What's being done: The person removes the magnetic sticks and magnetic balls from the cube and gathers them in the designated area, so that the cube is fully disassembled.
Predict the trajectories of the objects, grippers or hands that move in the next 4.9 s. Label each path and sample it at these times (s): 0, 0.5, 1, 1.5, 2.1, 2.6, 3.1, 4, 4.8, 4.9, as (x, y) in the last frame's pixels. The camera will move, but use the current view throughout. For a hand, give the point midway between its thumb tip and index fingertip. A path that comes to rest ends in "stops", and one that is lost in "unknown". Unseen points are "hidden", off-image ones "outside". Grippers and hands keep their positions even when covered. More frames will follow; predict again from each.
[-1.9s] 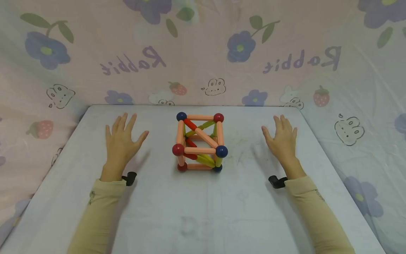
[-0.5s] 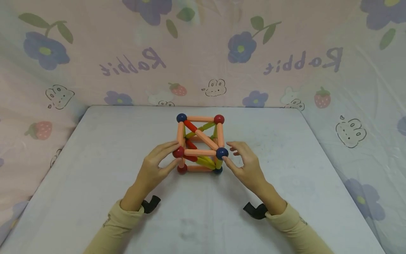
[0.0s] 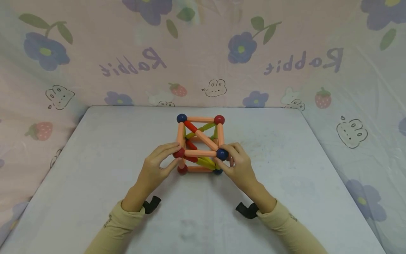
dark blue magnetic ball: (222, 154) (224, 153) (224, 153) (223, 153) (225, 154) (225, 154) (237, 147) (235, 133) stops
right hand: (218, 155) (220, 152) (221, 150) (220, 150) (221, 151) (221, 151) (230, 143) (236, 133) stops

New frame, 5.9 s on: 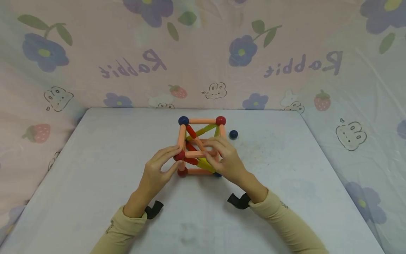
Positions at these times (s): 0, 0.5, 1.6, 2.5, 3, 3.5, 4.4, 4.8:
long peach magnetic stick: (200, 154) (200, 154) (206, 155) (240, 152) (236, 156) (231, 155) stops
right hand: (205, 150) (189, 156) (201, 157) (237, 146) (236, 148) (233, 148) (233, 143) (229, 129)

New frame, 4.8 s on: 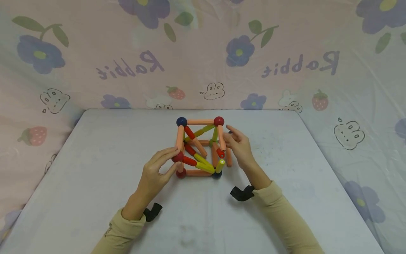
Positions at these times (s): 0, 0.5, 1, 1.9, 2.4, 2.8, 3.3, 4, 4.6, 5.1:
long peach magnetic stick: (221, 138) (223, 137) (228, 137) (236, 155) stops
long yellow magnetic stick: (220, 167) (220, 167) (220, 167) (220, 167) (220, 167) (220, 167) (220, 166) (221, 166) (227, 161) (236, 156)
right hand: (227, 129) (224, 129) (226, 130) (236, 148) (235, 149) (231, 154) (222, 170) (219, 172) (225, 167) (235, 159)

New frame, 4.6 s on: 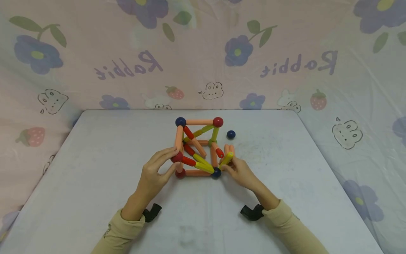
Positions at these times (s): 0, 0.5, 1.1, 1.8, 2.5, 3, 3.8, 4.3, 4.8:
long yellow magnetic stick: (226, 161) (235, 156) (238, 155) (237, 156) hidden hidden (236, 161) stops
short red magnetic stick: (219, 153) (219, 153) (219, 153) (219, 153) (219, 152) (221, 158) (232, 176) (234, 187) (233, 187)
right hand: (224, 166) (234, 159) (241, 154) (241, 156) (222, 148) (222, 152) (232, 174) (233, 184) (233, 182)

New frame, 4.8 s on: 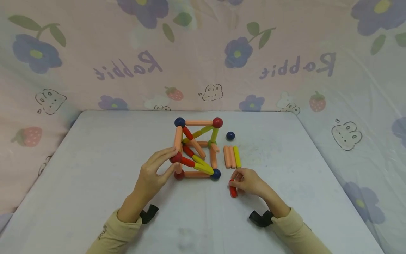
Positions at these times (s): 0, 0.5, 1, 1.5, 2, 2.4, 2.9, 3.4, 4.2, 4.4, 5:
long peach magnetic stick: (215, 148) (215, 148) (216, 149) (217, 149) (223, 149) (231, 153) (242, 154) stops
right hand: (233, 184) (227, 158) (215, 144) (213, 146) (219, 143) (229, 145) (240, 147) (241, 149) (242, 148) (237, 148) (211, 150)

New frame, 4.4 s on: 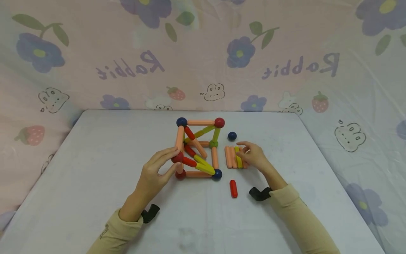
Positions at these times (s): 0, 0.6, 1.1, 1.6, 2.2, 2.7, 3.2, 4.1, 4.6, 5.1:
long peach magnetic stick: (200, 148) (200, 148) (199, 148) (200, 148) (201, 148) (205, 153) (216, 156) (246, 157) stops
right hand: (239, 149) (212, 150) (197, 143) (195, 143) (197, 142) (199, 145) (213, 149) (247, 151) stops

